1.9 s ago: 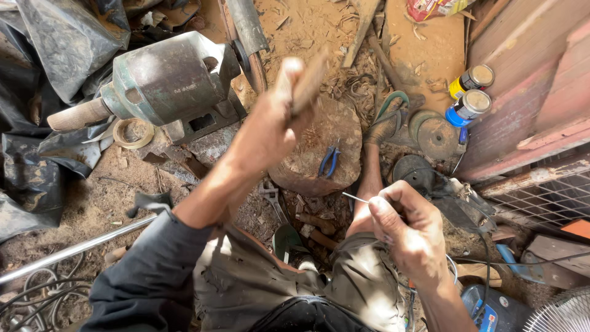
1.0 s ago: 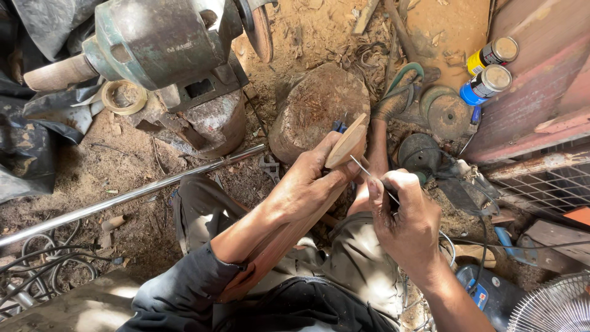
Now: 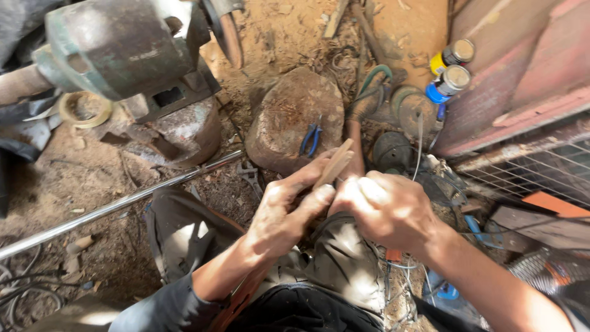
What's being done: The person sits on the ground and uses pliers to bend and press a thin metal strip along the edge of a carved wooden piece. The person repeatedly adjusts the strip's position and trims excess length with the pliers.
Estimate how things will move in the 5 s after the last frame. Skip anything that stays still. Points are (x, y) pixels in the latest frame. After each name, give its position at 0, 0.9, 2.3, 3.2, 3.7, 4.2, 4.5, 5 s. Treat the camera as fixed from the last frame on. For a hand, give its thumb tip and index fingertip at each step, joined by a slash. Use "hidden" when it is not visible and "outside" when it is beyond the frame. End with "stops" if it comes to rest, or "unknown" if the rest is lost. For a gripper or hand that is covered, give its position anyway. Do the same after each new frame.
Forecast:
carved wooden piece: (309, 198) (319, 192) (315, 198) (317, 201) (351, 210) stops
thin metal strip: (419, 152) (344, 242) (327, 257) (409, 152) (382, 201) (357, 246) (343, 272) (376, 171)
left hand: (326, 191)/(337, 162) (328, 192)/(342, 172) (326, 201)/(339, 180) (333, 203)/(347, 181) (358, 235)/(355, 208) (354, 234)/(350, 208) stops
right hand: (348, 201)/(341, 200) (350, 186)/(355, 196) (348, 202)/(363, 222) (369, 211)/(363, 202) (389, 213)/(376, 219) (385, 215)/(375, 222) (394, 213)/(391, 235) (379, 220)/(385, 223)

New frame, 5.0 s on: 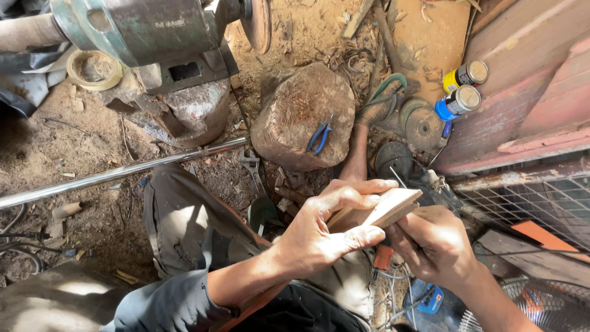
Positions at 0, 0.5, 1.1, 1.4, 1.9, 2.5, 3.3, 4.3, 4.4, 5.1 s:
carved wooden piece: (376, 212) (335, 133) (285, 135) (281, 122) (279, 114) (285, 116) (274, 115) (270, 118) (270, 117) (277, 117)
thin metal strip: (398, 178) (389, 21) (261, 168) (247, 163) (259, 150) (276, 144) (247, 157) (235, 168) (233, 166) (278, 140)
blue-handled pliers: (320, 136) (320, 136) (320, 136) (322, 134) (329, 158) (318, 184) (290, 203) (282, 209) (280, 209) (323, 134)
left hand: (375, 236)/(375, 216) (268, 88)/(294, 72) (275, 147)/(276, 139) (277, 172)/(272, 148) (273, 165)/(282, 151) (280, 164)/(290, 156) (262, 163)/(267, 153) (275, 183)/(272, 179) (273, 182)/(270, 180) (276, 167)/(274, 162)
right hand: (394, 227)/(401, 231) (378, 149)/(375, 139) (333, 146)/(341, 141) (303, 146)/(327, 139) (324, 173)/(330, 175) (318, 204)/(320, 188) (307, 196)/(298, 218) (294, 199)/(289, 220) (291, 200)/(280, 218) (311, 141)/(324, 125)

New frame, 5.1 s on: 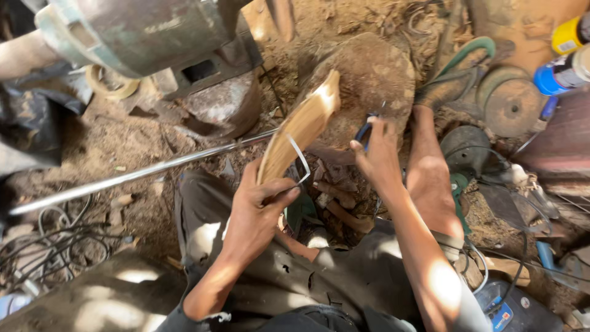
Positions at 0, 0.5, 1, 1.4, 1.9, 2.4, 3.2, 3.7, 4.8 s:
carved wooden piece: (300, 129) (314, 166) (351, 186) (343, 196) (336, 205) (353, 193) (348, 173) (370, 173) (386, 185)
thin metal strip: (301, 159) (313, 203) (317, 239) (314, 248) (329, 230) (329, 233) (323, 273) hidden (377, 283)
blue-handled pliers: (365, 132) (364, 158) stops
left hand: (296, 194)/(296, 185) (283, 222)/(270, 178) (302, 253)/(300, 216) (299, 259)/(297, 224) (310, 271)/(311, 243) (317, 265)/(322, 237) (317, 199)/(339, 198) (331, 207)/(354, 206) (363, 198)/(367, 215)
right hand: (350, 142)/(368, 120) (325, 218)/(329, 209) (329, 255)/(333, 251) (326, 261)/(331, 260) (341, 239)/(332, 252) (342, 239)/(333, 246) (327, 279)/(326, 289) (324, 298)/(322, 301) (339, 325)/(340, 317)

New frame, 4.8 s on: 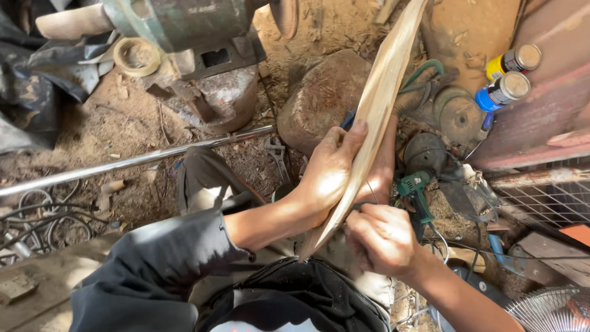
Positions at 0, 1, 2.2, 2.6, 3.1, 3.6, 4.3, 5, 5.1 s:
carved wooden piece: (376, 115) (370, 119) (357, 123) (340, 105) (320, 128) (330, 133) (327, 136) (335, 139) (335, 141)
thin metal strip: (372, 192) (349, 230) (341, 222) (342, 198) (349, 153) (361, 154) (355, 156) (360, 172) (360, 173)
blue-handled pliers: (348, 120) (348, 120) (348, 120) (348, 120) (358, 124) (374, 184) (347, 202) (339, 209) (340, 209)
left hand: (361, 121)/(362, 147) (358, 122)/(362, 144) (341, 123)/(346, 145) (340, 125)/(338, 132) (309, 131)/(310, 131) (317, 135)/(336, 146) (315, 147)/(329, 152) (322, 155)/(340, 165) (323, 156)/(340, 167)
right hand: (342, 236)/(345, 218) (352, 237)/(350, 229) (340, 221)/(336, 211) (397, 126)/(393, 125) (350, 137)/(366, 134) (367, 209)/(372, 193) (357, 205)/(345, 224) (348, 215)/(332, 226) (347, 213)/(334, 226)

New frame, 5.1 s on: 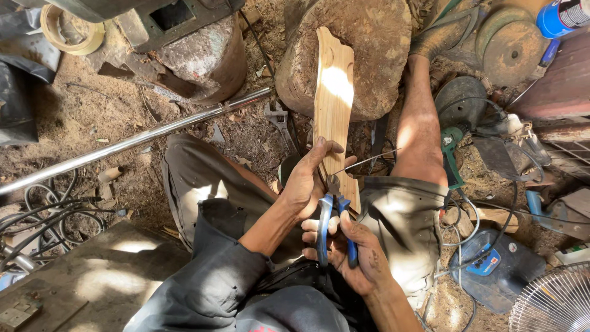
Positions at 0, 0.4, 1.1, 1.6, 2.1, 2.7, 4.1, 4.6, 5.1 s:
carved wooden piece: (333, 118) (332, 117) (332, 116) (320, 116) (299, 110) (336, 87) (357, 162) (402, 105) (385, 156)
thin metal strip: (365, 160) (367, 162) (369, 163) (342, 150) (337, 154) (330, 160) (417, 189) (353, 229) (354, 256)
blue-handled pliers: (336, 219) (336, 217) (335, 216) (346, 224) (368, 88) (366, 103) stops
left hand: (317, 141)/(340, 152) (332, 156)/(339, 166) (337, 174)/(337, 177) (311, 161)/(312, 165) (293, 153)/(296, 154) (269, 153)/(287, 126) (316, 171)/(336, 190) (324, 194)/(344, 178) (321, 204)/(347, 198)
right hand: (347, 215)/(332, 230) (350, 209)/(329, 216) (346, 210)/(331, 224) (361, 220)/(346, 230) (351, 107)/(363, 92) (346, 170)/(338, 168) (360, 236)/(343, 217) (351, 237)/(342, 236) (379, 267)/(340, 264)

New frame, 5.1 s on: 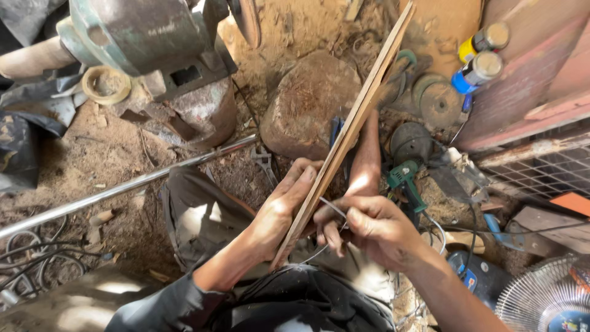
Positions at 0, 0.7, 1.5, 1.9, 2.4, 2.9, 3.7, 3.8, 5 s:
carved wooden piece: (346, 136) (341, 133) (363, 106) (359, 125) (350, 115) (345, 131) (346, 120) (348, 125) (295, 100)
thin metal strip: (335, 208) (371, 167) (338, 208) (340, 211) (340, 200) (336, 210) (337, 217) (337, 212) (305, 173)
left hand: (307, 171)/(326, 175) (308, 182)/(317, 173) (320, 191)/(327, 151) (326, 183)/(329, 165) (333, 132)/(334, 138) (327, 141)/(340, 155) (328, 143)/(330, 151) (331, 143)/(334, 159) (294, 129)/(289, 117)
right hand: (352, 211)/(326, 219) (348, 224)/(342, 206) (345, 214)/(335, 222) (349, 219)/(347, 211) (348, 213)/(338, 214) (354, 219)/(348, 212) (340, 226)/(335, 223) (352, 218)/(348, 204) (360, 148)/(359, 140)

